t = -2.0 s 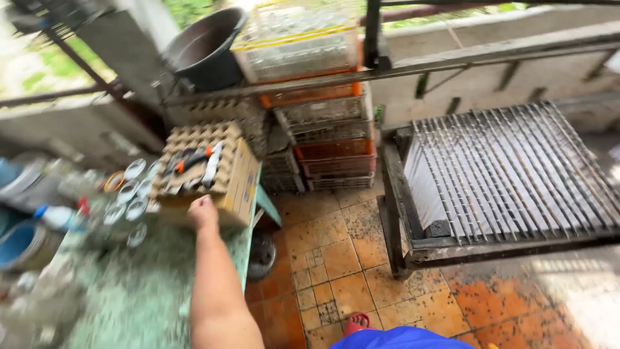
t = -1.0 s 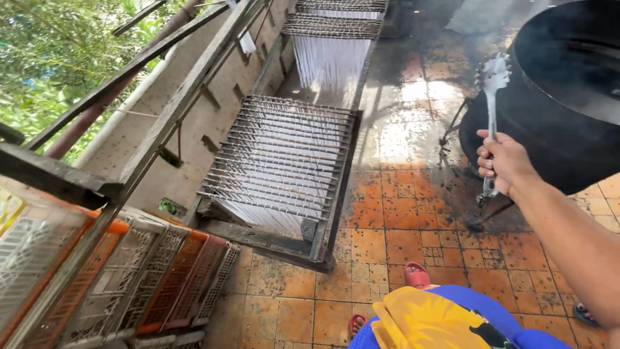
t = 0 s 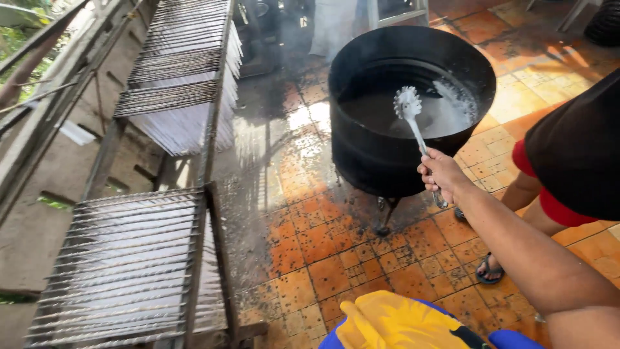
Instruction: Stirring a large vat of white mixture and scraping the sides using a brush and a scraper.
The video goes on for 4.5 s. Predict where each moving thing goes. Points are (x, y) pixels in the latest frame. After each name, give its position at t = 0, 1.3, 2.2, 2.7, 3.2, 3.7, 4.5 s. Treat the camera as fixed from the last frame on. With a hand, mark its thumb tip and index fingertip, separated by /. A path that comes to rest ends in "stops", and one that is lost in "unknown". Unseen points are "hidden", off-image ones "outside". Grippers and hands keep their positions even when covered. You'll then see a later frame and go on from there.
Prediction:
wax-coated metal pasta ladle: (418, 139) (479, 69) (480, 50) stops
small knife: hidden (391, 76) (440, 90) (438, 96) (442, 112) (437, 115) (435, 126)
left hand: (183, 313)/(187, 298) (377, 87)/(378, 90) (440, 98)/(438, 97) (433, 102)/(433, 102) (439, 117)/(438, 115) (437, 121)/(435, 121) (430, 128)/(429, 132)
right hand: (422, 157)/(419, 149) (484, 98)/(485, 88) (483, 80)/(485, 69) stops

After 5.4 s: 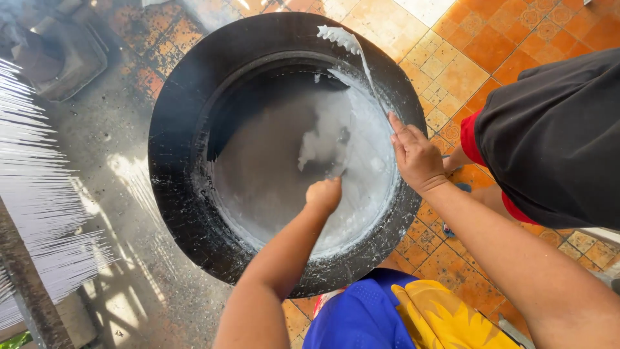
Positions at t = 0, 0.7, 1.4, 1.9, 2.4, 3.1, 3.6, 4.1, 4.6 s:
wax-coated metal pasta ladle: (369, 78) (368, 77) (367, 79) (362, 82) (361, 136) (364, 170) (367, 171) (360, 163) (352, 178)
small knife: (340, 175) (335, 187) (314, 215) (306, 222) (296, 223) (275, 217) (260, 214) (250, 213) (251, 212)
left hand: (334, 188)/(336, 185) (329, 199)/(332, 194) (300, 224)/(304, 223) (286, 230)/(301, 217) (280, 225)/(287, 222) (268, 217)/(268, 217) (245, 211)/(248, 211) (232, 211)/(243, 211) (239, 217)/(245, 212)
right hand: (393, 138)/(390, 115) (394, 138)/(389, 115) (393, 136)/(390, 113) (392, 136)/(387, 113) (379, 201)/(377, 182) (361, 230)/(365, 211) (361, 229)/(367, 210) (360, 221)/(367, 200) (353, 233)/(355, 211)

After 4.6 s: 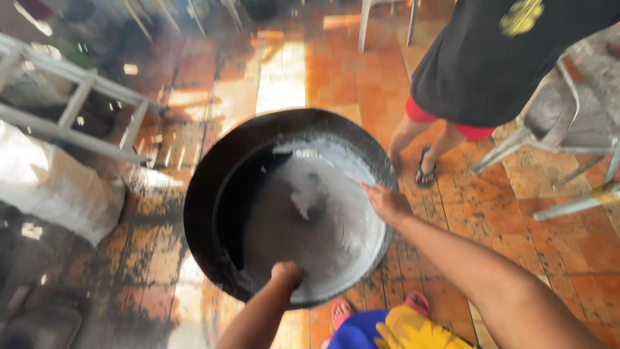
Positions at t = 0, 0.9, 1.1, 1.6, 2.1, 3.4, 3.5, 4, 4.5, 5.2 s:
wax-coated metal pasta ladle: (337, 168) (338, 167) (338, 167) (341, 165) (335, 167) (330, 180) (329, 176) (349, 136) (306, 124) (265, 123)
small knife: (300, 274) (300, 276) (296, 278) (291, 276) (302, 241) (314, 247) (313, 241) (320, 211) (324, 220) (338, 169)
left hand: (295, 281)/(296, 278) (293, 280)/(293, 285) (285, 281)/(289, 286) (279, 277)/(279, 281) (306, 272)/(295, 255) (324, 278)/(310, 259) (327, 270)/(312, 252) (347, 229)/(327, 222) (350, 237)/(330, 229) (351, 173)/(341, 177)
right hand: (369, 196)/(358, 185) (369, 195)/(361, 184) (369, 196)/(360, 184) (370, 194)/(362, 184) (374, 201)/(354, 186) (369, 202)/(354, 191) (366, 199)/(351, 187) (389, 137)/(376, 136) (337, 111)/(329, 116) (285, 102)/(276, 109)

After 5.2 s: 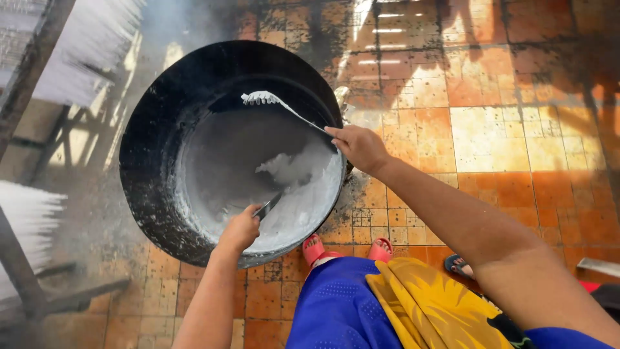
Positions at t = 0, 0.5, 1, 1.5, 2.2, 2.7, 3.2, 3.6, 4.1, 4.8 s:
wax-coated metal pasta ladle: (298, 116) (275, 91) (277, 91) (277, 87) (278, 88) (279, 88) (278, 95) (276, 94) stops
small knife: (268, 206) (308, 168) (328, 155) (325, 164) (322, 159) (324, 162) (326, 164) (326, 157) (321, 168) (313, 178)
left hand: (256, 218)/(261, 208) (297, 181)/(302, 174) (326, 165)/(329, 159) (322, 180)/(323, 170) (310, 176)/(316, 168) (327, 164)/(329, 161) (320, 178)/(322, 169) (321, 171)/(323, 169) (310, 187)/(314, 180) (304, 193)/(308, 187)
right hand: (334, 140)/(327, 129) (315, 121)/(306, 109) stops

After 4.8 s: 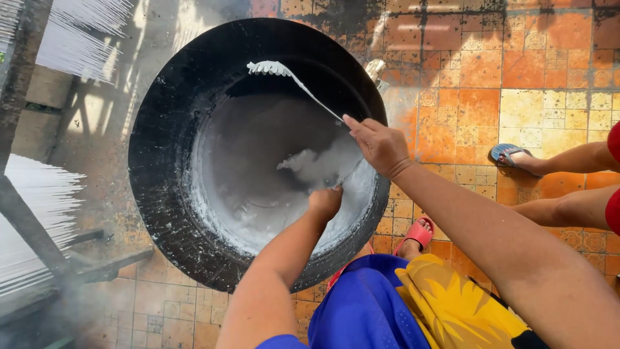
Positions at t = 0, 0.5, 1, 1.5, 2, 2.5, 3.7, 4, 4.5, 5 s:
small knife: (341, 183) (320, 203) (359, 160) (363, 162) (360, 165) (357, 165) (326, 192) (322, 204) (317, 204) (307, 214)
left hand: (330, 200)/(335, 192) (307, 214)/(311, 208) (349, 176)/(355, 165) (354, 177)/(358, 166) (353, 179)/(355, 171) (350, 181)/(352, 172) (318, 211)/(321, 205) (312, 216)/(317, 209) (311, 218)/(315, 213) (301, 225)/(304, 221)

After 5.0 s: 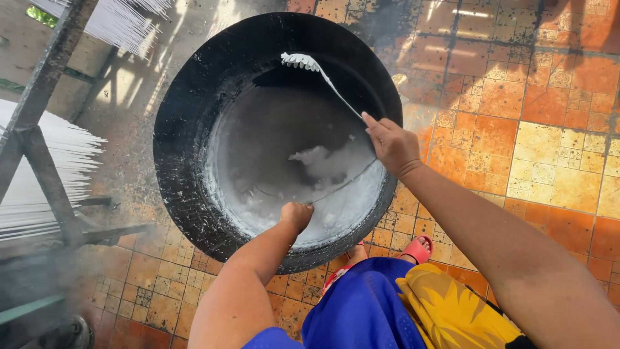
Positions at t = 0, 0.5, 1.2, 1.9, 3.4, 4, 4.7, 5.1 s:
wax-coated metal pasta ladle: (338, 93) (329, 105) (288, 69) (313, 92) (309, 70) (308, 71) (305, 73) (307, 80)
small knife: (311, 204) (288, 203) (288, 203) (299, 219) hidden hidden (307, 209) (304, 207)
left hand: (303, 213)/(307, 210) (286, 228)/(283, 212) (312, 223)/(301, 219) (308, 232)/(310, 227) (288, 211)/(292, 212) (297, 214)/(301, 214) (300, 214)/(305, 212) (300, 213)/(307, 218)
right hand: (368, 129)/(362, 114) (368, 136)/(357, 122) (348, 91)/(334, 83) (362, 95)/(348, 90) (355, 84)/(343, 76) (355, 86)/(344, 78) (351, 87)/(340, 78) (353, 89)/(342, 82)

